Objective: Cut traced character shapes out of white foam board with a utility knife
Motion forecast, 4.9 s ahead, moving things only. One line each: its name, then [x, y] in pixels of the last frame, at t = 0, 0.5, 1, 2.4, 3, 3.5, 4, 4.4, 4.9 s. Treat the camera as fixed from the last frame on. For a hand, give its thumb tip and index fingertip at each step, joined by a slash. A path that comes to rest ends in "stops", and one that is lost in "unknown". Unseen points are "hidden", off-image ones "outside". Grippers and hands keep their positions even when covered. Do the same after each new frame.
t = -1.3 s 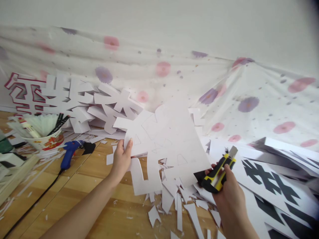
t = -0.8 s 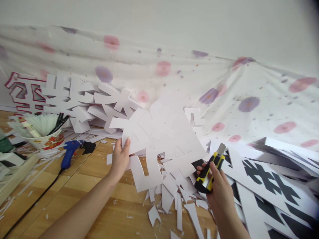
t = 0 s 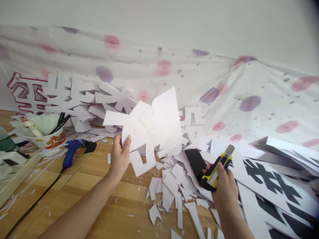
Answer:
white foam board with traced outlines: [151, 129] [162, 135] [163, 136] [163, 136] [163, 136] [143, 135] [154, 145] [164, 153] [154, 178]
yellow and black utility knife: [218, 169] [167, 183] [160, 184] [162, 184] [162, 185] [187, 168] [194, 177] [212, 174] [201, 174]
left hand: [130, 138]/[128, 139] [141, 149]/[139, 144] [143, 151]/[142, 145] [146, 156]/[146, 146] [145, 155]/[145, 146] [126, 135]/[126, 135] unknown
right hand: [215, 161]/[213, 164] [167, 188]/[163, 172] [163, 189]/[158, 173] [168, 192]/[160, 176] [168, 191]/[160, 175] [183, 174]/[183, 167] [184, 169]/[188, 169] [200, 164]/[206, 165] [193, 165]/[197, 165]

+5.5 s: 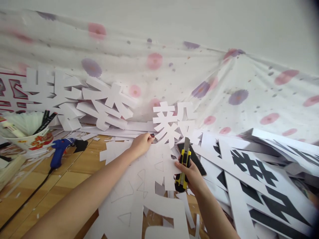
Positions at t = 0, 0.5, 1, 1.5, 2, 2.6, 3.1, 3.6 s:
white foam board with traced outlines: [142, 193] [140, 191] [133, 195] [134, 196] [131, 197] stops
yellow and black utility knife: [183, 168] [186, 166] [170, 176] [168, 177] [167, 178] [165, 179] [162, 181] [161, 181]
left hand: [156, 138]/[152, 144] [151, 141]/[138, 146] [143, 141]/[132, 147] [145, 140]/[134, 146] stops
right hand: [175, 161]/[180, 160] [185, 157]/[182, 160] [170, 179]/[168, 185] [167, 180]/[163, 180] [166, 181]/[161, 180] [163, 181]/[160, 183] [161, 185]/[157, 186] [161, 185]/[156, 185]

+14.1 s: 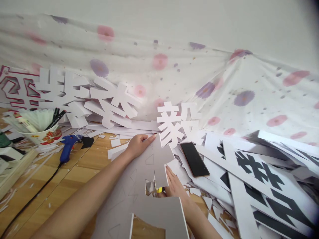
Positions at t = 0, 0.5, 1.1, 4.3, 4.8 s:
yellow and black utility knife: hidden hidden [160, 192] [167, 183] [164, 181]

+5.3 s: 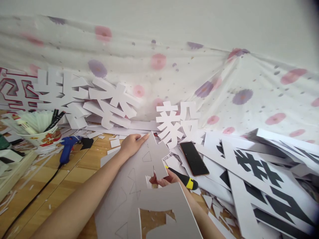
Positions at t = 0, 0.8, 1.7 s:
white foam board with traced outlines: [139, 191] [137, 197] [130, 196]
left hand: [148, 135]/[137, 143] [152, 140]/[140, 147] [150, 140]/[136, 146]
right hand: [159, 178]/[155, 175] [154, 178]/[152, 178] [159, 183]/[162, 189]

